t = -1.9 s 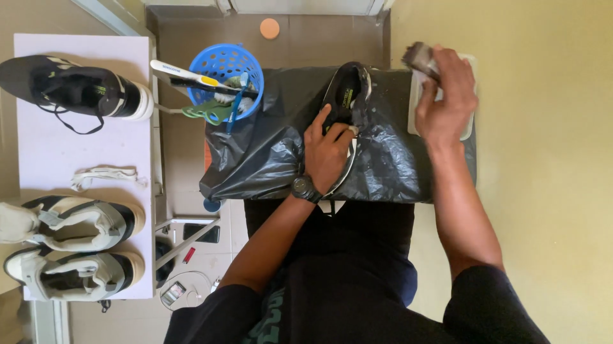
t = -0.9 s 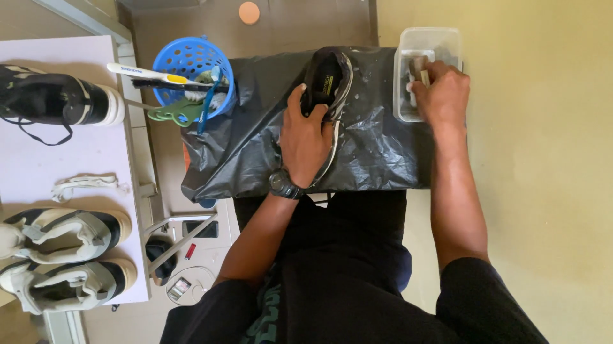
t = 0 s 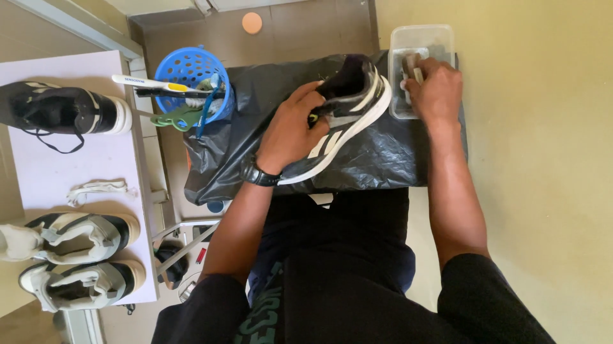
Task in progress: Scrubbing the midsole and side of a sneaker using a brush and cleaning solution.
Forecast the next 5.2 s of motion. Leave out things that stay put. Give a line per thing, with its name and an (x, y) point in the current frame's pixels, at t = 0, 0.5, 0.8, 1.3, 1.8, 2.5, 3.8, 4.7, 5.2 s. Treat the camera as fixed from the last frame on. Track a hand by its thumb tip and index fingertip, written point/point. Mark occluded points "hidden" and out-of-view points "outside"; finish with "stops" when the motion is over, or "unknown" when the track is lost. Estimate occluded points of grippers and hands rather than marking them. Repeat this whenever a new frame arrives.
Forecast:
black sneaker with cream stripes and sole: (333, 117) (320, 118) (309, 115) (308, 110) (306, 109) (310, 112) (309, 112) (313, 107) (314, 108)
wooden block scrub brush: (413, 74) (412, 73) (412, 71) (423, 64) (427, 64) (428, 66) (373, 60) (284, 140) (271, 155)
left hand: (325, 120)/(322, 106) (304, 107)/(302, 102) (294, 127)/(283, 105) (296, 162)/(284, 138) (295, 162)/(280, 138) (295, 168)/(276, 145) (293, 171)/(277, 146) (295, 167)/(270, 140) (301, 169)/(283, 152)
right hand: (406, 83)/(417, 64) (404, 81)/(416, 63) (403, 81)/(416, 64) (423, 77)/(431, 56) (426, 77)/(442, 63) (427, 76)/(444, 67) (379, 71)/(381, 34) (293, 155)/(283, 141) (283, 167)/(271, 154)

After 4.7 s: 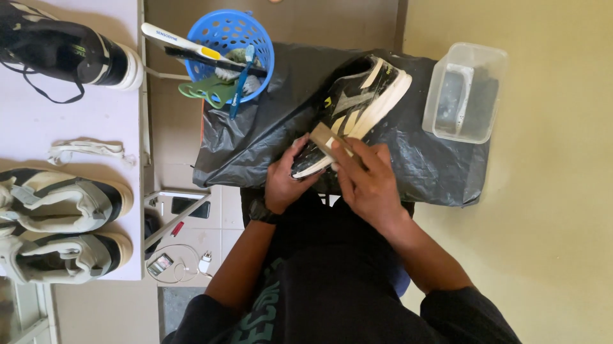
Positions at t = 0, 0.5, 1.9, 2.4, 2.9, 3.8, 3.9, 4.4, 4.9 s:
wooden block scrub brush: (331, 144) (313, 157) (328, 150) (315, 162) (397, 72) (358, 126) (349, 142) (310, 177) (390, 83)
left hand: (324, 169)/(303, 135) (329, 171)/(312, 149) (322, 171)/(306, 146) (321, 174)/(303, 162) (325, 172)/(310, 140) (328, 171)/(311, 139) (326, 169)/(310, 140) (323, 167)/(316, 143) (326, 171)/(311, 138)
right hand: (337, 162)/(332, 145) (322, 171)/(315, 157) (343, 162)/(326, 147) (321, 173)/(315, 156) (396, 90)/(401, 67) (360, 145)/(355, 127) (352, 156)/(345, 139) (311, 186)/(305, 172) (388, 100)/(391, 80)

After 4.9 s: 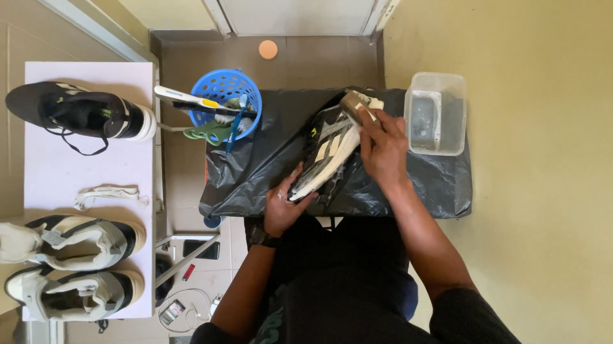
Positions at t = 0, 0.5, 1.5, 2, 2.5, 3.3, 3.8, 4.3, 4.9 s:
wooden block scrub brush: (360, 112) (369, 99) (296, 200) (323, 167) (359, 115) (358, 108) (321, 161) (301, 181) (365, 96)
left hand: (317, 193)/(300, 165) (317, 194)/(300, 166) (315, 187)/(300, 172) (320, 196)/(301, 171) (320, 195)/(301, 168) (319, 195)/(302, 167) (318, 190)/(303, 166) (316, 193)/(300, 193) (322, 190)/(302, 164)
right hand: (362, 126)/(360, 109) (370, 114)/(367, 93) (301, 210)/(289, 200) (328, 182)/(322, 167) (365, 129)/(357, 110) (363, 124)/(355, 105) (328, 172)/(315, 160) (309, 191)/(296, 180) (373, 109)/(365, 89)

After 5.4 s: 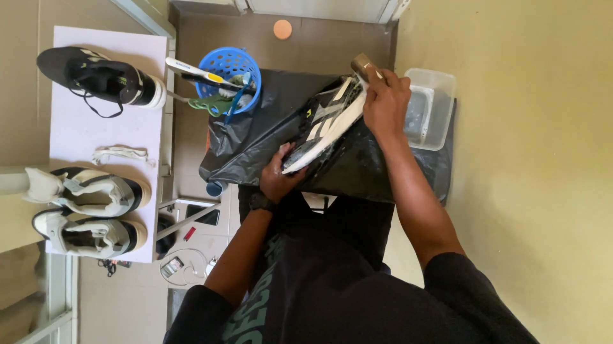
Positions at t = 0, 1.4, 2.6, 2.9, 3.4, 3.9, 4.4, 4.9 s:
wooden block scrub brush: (369, 73) (325, 122) (352, 95) (324, 127) (324, 128) (355, 90) (308, 150) (359, 90)
right hand: (372, 81)/(368, 64) (327, 138)/(321, 122) (361, 111)/(347, 93) (332, 139)/(321, 128) (330, 140)/(322, 134) (364, 107)/(355, 91) (316, 162)/(304, 152) (368, 105)/(357, 89)

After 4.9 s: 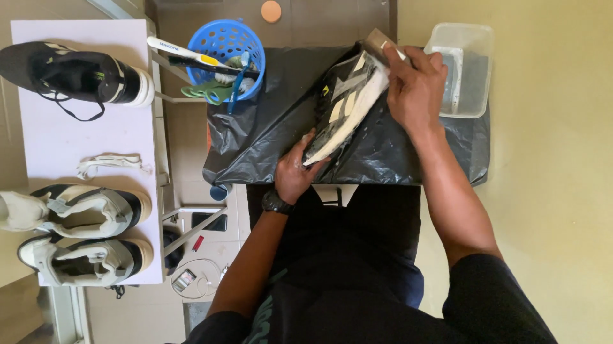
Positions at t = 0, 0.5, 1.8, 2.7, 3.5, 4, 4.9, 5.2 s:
wooden block scrub brush: (387, 51) (393, 50) (335, 128) (371, 69) (301, 159) (353, 69) (312, 134) (350, 82)
left hand: (329, 159)/(311, 135) (329, 159)/(312, 135) (327, 159)/(312, 131) (326, 158)/(313, 131) (328, 158)/(319, 146) (323, 160)/(312, 134) (325, 162)/(312, 139) (326, 160)/(314, 133)
right hand: (399, 68)/(385, 50) (402, 65)/(390, 46) (348, 143)/(339, 128) (379, 88)/(367, 69) (315, 171)/(299, 163) (370, 77)/(351, 66) (331, 141)/(308, 131) (363, 98)/(351, 92)

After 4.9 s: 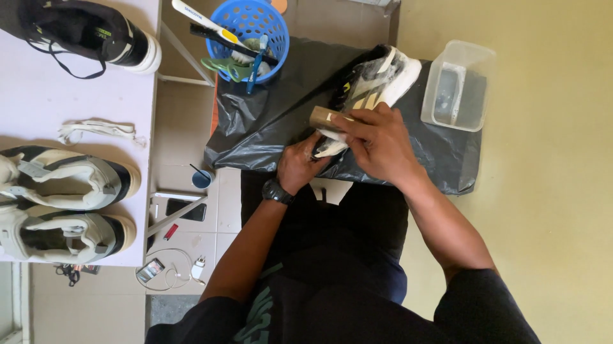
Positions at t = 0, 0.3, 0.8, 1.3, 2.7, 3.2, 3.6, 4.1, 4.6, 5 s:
wooden block scrub brush: (332, 121) (370, 77) (407, 43) (371, 99) (401, 63) (361, 115) (405, 57) (422, 35) (375, 97) (370, 104)
right hand: (349, 132)/(331, 118) (380, 95)/(370, 88) (416, 56)/(405, 42) (375, 106)/(372, 88) (401, 81)/(402, 61) (370, 130)/(365, 114) (419, 80)/(408, 54) (431, 56)/(427, 31) (381, 115)/(377, 98) (379, 119)/(376, 102)

